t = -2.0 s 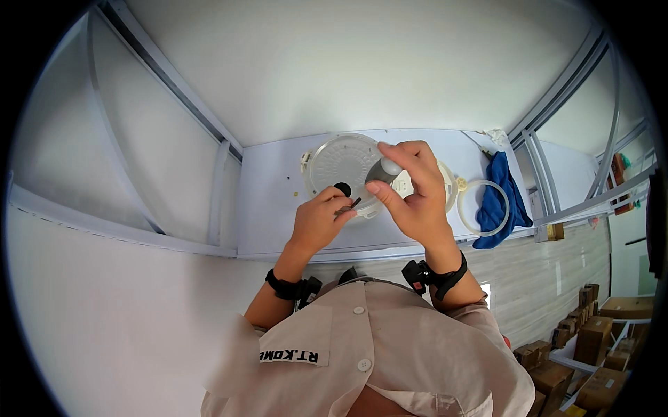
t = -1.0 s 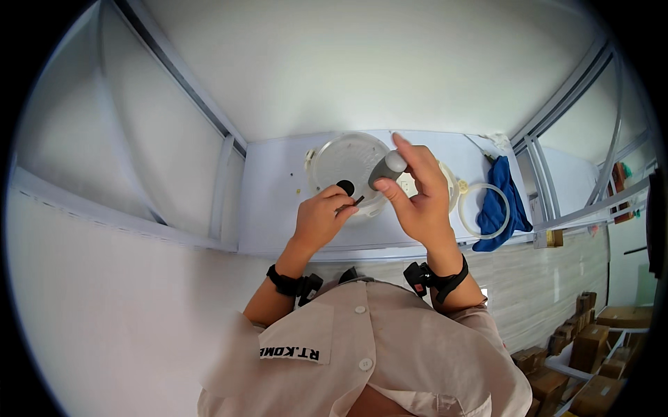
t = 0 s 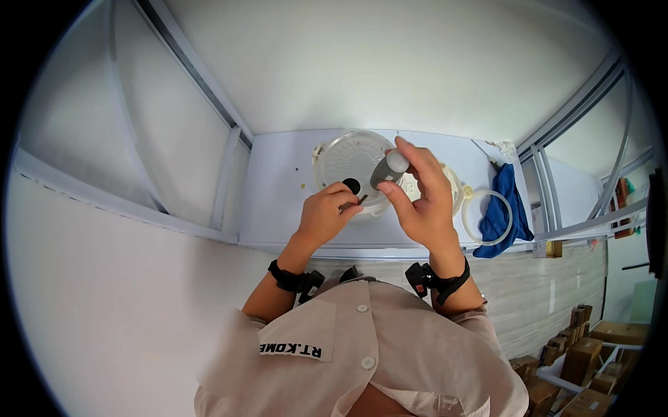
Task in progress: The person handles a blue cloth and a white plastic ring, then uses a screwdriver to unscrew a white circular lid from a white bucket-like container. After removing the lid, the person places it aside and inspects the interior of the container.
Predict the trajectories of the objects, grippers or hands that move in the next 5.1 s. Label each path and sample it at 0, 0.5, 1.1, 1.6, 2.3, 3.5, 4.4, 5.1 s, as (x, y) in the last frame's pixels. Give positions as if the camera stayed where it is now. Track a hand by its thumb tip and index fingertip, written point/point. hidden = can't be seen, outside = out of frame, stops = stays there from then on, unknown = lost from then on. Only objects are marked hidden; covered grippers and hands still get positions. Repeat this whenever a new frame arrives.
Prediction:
gray-handled screwdriver: (383, 175) (378, 170) (375, 172) (381, 172) (380, 173) (471, 179) (433, 174) (399, 185)
left hand: (360, 209)/(355, 202) (361, 209)/(353, 203) (361, 208)/(352, 204) (360, 211)/(355, 203) (364, 207)/(353, 203) (387, 181)/(386, 177) (345, 208)/(335, 176) (368, 216)/(348, 188)
right hand: (386, 184)/(392, 142) (375, 180)/(384, 135) (367, 186)/(376, 134) (378, 183)/(383, 135) (375, 183)/(382, 142) (485, 177)/(520, 170) (453, 174)/(488, 155) (403, 194)/(442, 163)

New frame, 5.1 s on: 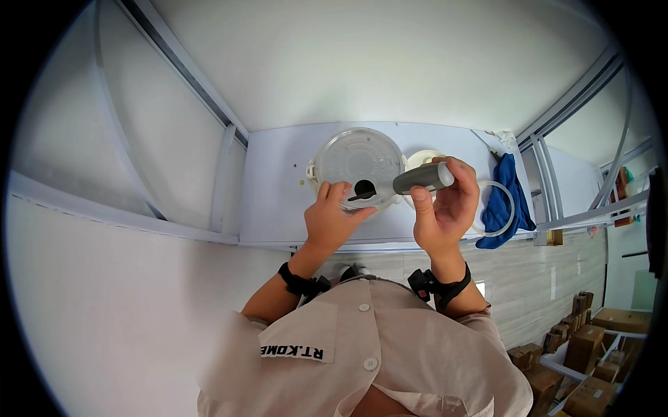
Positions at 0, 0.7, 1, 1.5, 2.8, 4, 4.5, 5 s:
gray-handled screwdriver: (404, 183) (389, 186) (390, 185) (387, 186) (376, 180) (371, 182) stops
left hand: (370, 212)/(349, 184) (356, 211)/(345, 200) (367, 209)/(354, 202) (363, 208)/(354, 202) stops
right hand: (407, 191)/(448, 160) (392, 193)/(428, 157) (388, 194)/(418, 161) (385, 193)/(416, 160) (374, 187)/(378, 156) (373, 187)/(374, 153) (381, 182)/(378, 150) (384, 190)/(376, 164)

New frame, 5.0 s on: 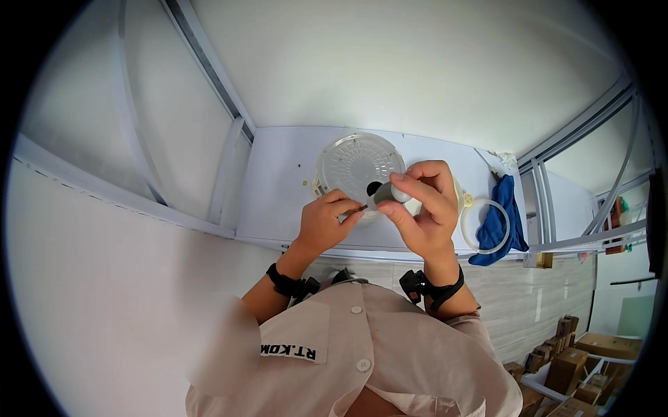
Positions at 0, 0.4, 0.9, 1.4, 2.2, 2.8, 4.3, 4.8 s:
gray-handled screwdriver: (385, 194) (384, 194) (389, 190) (386, 189) (389, 184) (388, 189) (420, 192) (416, 194)
left hand: (360, 214)/(358, 209) (360, 214)/(358, 209) (360, 213)/(359, 208) (361, 213)/(357, 208) (360, 213)/(359, 206) (360, 212)/(357, 209) (352, 209)/(352, 193) (343, 211)/(334, 184)
right hand: (395, 198)/(391, 172) (392, 197)/(395, 165) (386, 202)/(396, 162) (395, 199)/(397, 165) (391, 191)/(404, 150) (382, 203)/(398, 162) (424, 202)/(448, 166) (422, 203)/(451, 166)

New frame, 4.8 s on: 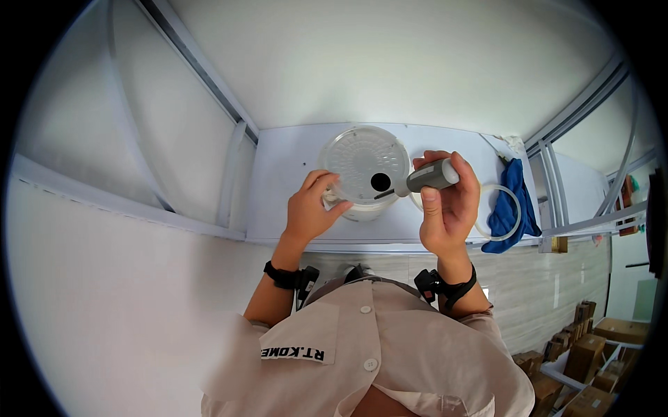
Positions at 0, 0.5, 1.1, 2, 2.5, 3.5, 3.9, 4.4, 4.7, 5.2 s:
gray-handled screwdriver: (415, 181) (413, 181) (409, 181) (395, 185) (392, 183) (378, 181) (379, 187) (375, 183) (381, 183) (382, 181)
left hand: (348, 206)/(338, 179) (361, 208)/(344, 185) (353, 220)/(356, 202) (364, 224)/(364, 203) (364, 224)/(363, 204) (366, 226)/(364, 208) (367, 222)/(365, 204) (367, 221)/(365, 203) (362, 214)/(363, 204) (361, 211)/(361, 204)

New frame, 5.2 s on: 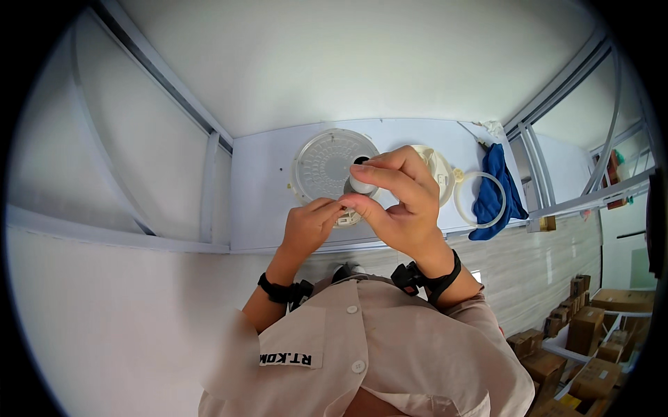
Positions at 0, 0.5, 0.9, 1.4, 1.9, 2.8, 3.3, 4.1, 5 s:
gray-handled screwdriver: (357, 186) (358, 191) (360, 191) (364, 185) (362, 183) (365, 177) (365, 172) (360, 176) (397, 171)
right hand: (346, 201)/(351, 169) (353, 196)/(351, 162) (360, 191)/(354, 165) (355, 190)/(361, 159) (366, 183)/(362, 154) (365, 186)/(368, 147) (360, 183)/(362, 139) (350, 190)/(370, 129) (403, 174)/(432, 129)

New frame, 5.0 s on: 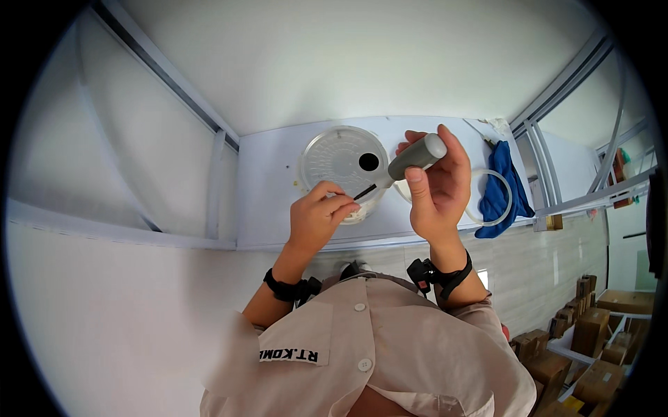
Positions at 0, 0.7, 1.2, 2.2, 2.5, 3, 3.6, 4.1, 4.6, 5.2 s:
gray-handled screwdriver: (401, 167) (493, 187) (469, 156) (391, 162) (392, 160) (375, 175) (328, 205) (304, 232) (308, 227) (304, 224)
round silver lid with a hole: (344, 167) (344, 167) (344, 167) (343, 167) (343, 164) (322, 172) (280, 202) (259, 220) (277, 214) (280, 212)
left hand: (355, 207)/(349, 201) (420, 204)/(419, 196) (361, 182)/(357, 179) (311, 185)/(296, 180) (309, 184)/(296, 175) (282, 190)/(271, 178) (246, 224)/(236, 212) (235, 239)/(225, 232) (255, 230)/(245, 222) (261, 227)/(251, 222)
right hand: (406, 169)/(435, 125) (511, 186)/(539, 171) (487, 151)/(503, 122) (377, 164)/(383, 153) (380, 160)/(384, 153) (359, 178)/(363, 169) (318, 215)/(318, 196) (295, 239)/(292, 211) (305, 233)/(305, 209) (304, 229)/(305, 209)

